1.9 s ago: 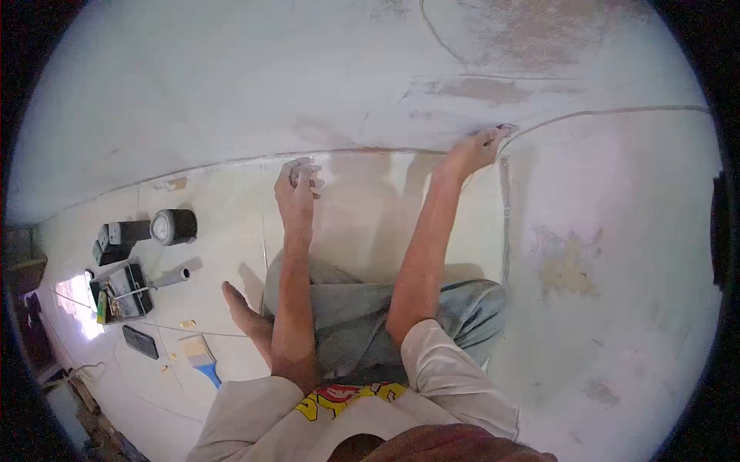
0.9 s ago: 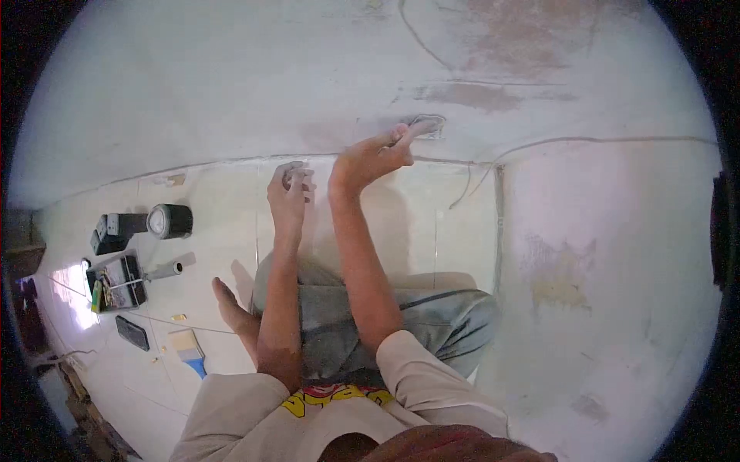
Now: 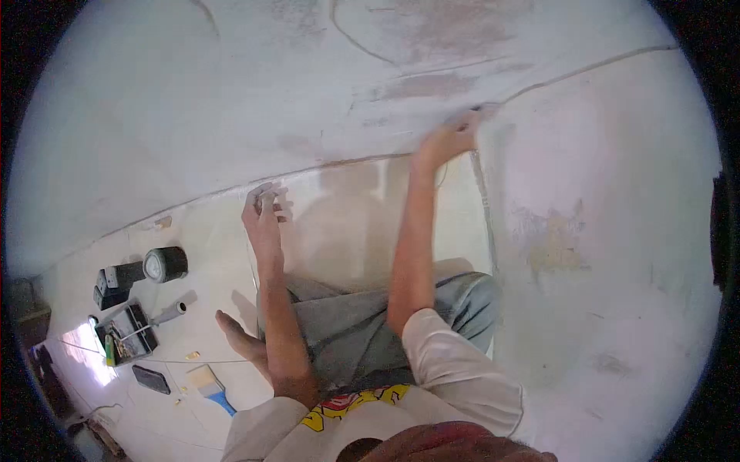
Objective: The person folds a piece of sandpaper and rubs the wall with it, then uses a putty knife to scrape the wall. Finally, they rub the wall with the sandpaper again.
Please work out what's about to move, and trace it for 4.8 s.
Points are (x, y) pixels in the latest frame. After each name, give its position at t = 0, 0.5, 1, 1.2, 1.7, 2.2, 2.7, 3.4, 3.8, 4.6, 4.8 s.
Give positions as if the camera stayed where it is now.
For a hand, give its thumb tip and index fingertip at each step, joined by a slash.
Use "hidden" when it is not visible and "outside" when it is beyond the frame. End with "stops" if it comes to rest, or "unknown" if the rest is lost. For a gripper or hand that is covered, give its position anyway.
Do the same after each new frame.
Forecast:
piece of sandpaper: (482, 113) (414, 117) (379, 130) (448, 115) (410, 125) (378, 127) (368, 132) (393, 132) (407, 127) (470, 118) (390, 132)
left hand: (269, 191)/(273, 184) (266, 189)/(271, 182) (273, 190)/(275, 182) (265, 191)/(269, 183) (268, 191)/(274, 184) (285, 186)/(288, 181) (280, 186)/(284, 179) (271, 188)/(273, 183) (266, 192)/(268, 185) (270, 199)/(269, 189) (286, 190)/(283, 182)
right hand: (466, 112)/(468, 110) (390, 125)/(420, 122) (348, 140)/(382, 128) (426, 115)/(443, 114) (387, 132)/(412, 125) (347, 140)/(370, 124) (335, 143)/(359, 130) (371, 124)/(409, 116) (371, 120)/(400, 118) (415, 109)/(447, 110) (363, 127)/(402, 125)

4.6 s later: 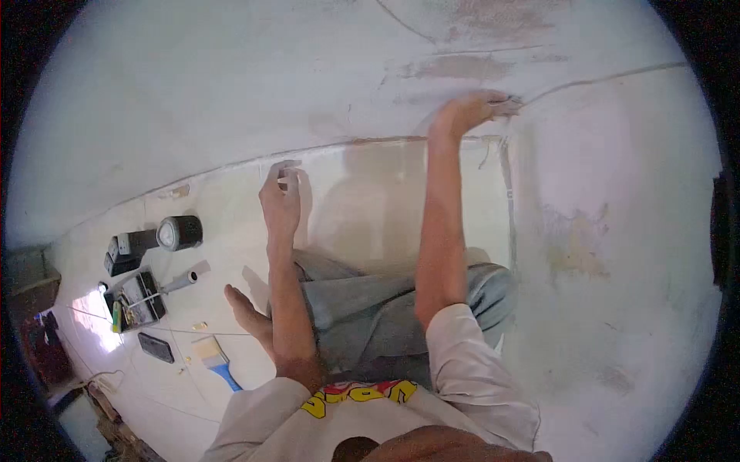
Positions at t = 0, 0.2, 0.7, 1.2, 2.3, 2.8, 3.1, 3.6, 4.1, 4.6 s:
piece of sandpaper: (504, 106) (424, 111) (455, 104) (445, 107) (401, 166) (417, 162) (411, 165) (388, 163) (501, 150) (484, 108)
left hand: (295, 170)/(295, 160) (312, 162)/(310, 153) (301, 165)/(299, 155) (318, 169)/(315, 158) (381, 154)/(382, 151) (423, 198)/(420, 155) (410, 184)/(416, 153) (393, 171)/(387, 154) (380, 178)/(370, 161) (347, 168)/(343, 160)
right hand: (450, 91)/(481, 96) (398, 102)/(437, 105) (419, 94)/(448, 96) (413, 92)/(447, 94) (429, 163)/(448, 134) (424, 155)/(419, 165) (415, 161)/(409, 170) (412, 152)/(405, 157) (498, 148)/(494, 134) (480, 98)/(484, 95)

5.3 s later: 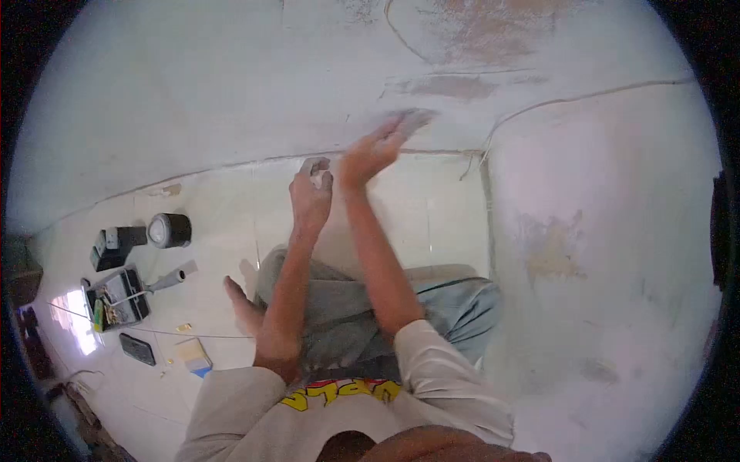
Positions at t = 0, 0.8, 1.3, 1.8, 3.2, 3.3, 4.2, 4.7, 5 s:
piece of sandpaper: (412, 121) (472, 121) (398, 181) (368, 172) (338, 125) (327, 124) (386, 121) (366, 135) (436, 125)
left hand: (324, 169)/(322, 159) (299, 165)/(295, 153) (380, 190)/(377, 173) (359, 168)/(361, 163) (326, 143)/(360, 120) (315, 142)/(349, 118) (376, 139)/(400, 112) (359, 149)/(385, 125) (425, 154)/(450, 119)
right hand: (409, 114)/(432, 109) (456, 111)/(461, 110) (404, 179)/(397, 179) (391, 168)/(396, 168) (433, 155)/(440, 145) (434, 154)/(441, 143) (446, 149)/(457, 144) (462, 157)/(470, 156) (451, 151)/(467, 152)

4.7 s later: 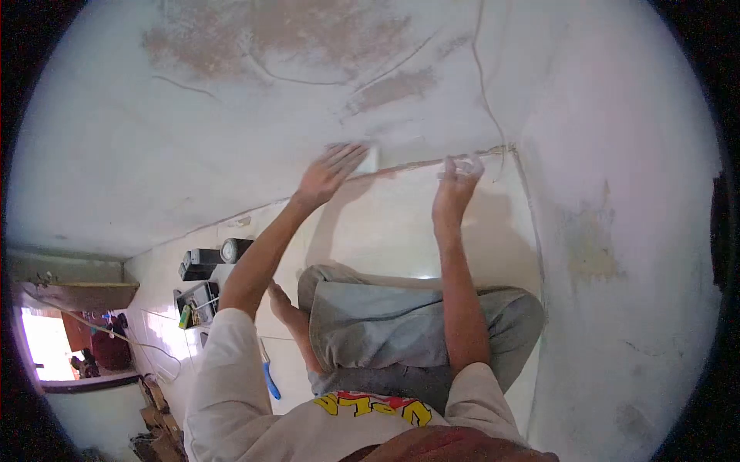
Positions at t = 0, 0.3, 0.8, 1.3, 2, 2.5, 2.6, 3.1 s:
piece of sandpaper: (356, 158) (411, 132) (357, 152) (428, 127) (430, 120) (406, 132) (428, 122) (378, 142)
left hand: (355, 171)/(368, 145) (412, 163)/(420, 122) (362, 167)/(372, 139) (426, 156)/(437, 118) (428, 147)/(440, 111) (404, 153)/(416, 122) (421, 147)/(433, 115) (379, 162)/(390, 132)
right hand: (448, 156)/(469, 153) (438, 153)/(465, 149) (450, 154)/(472, 153) (457, 154)/(479, 153) (461, 155)/(486, 155) (460, 153)/(488, 158) (466, 156)/(495, 159) (470, 158)/(498, 160)

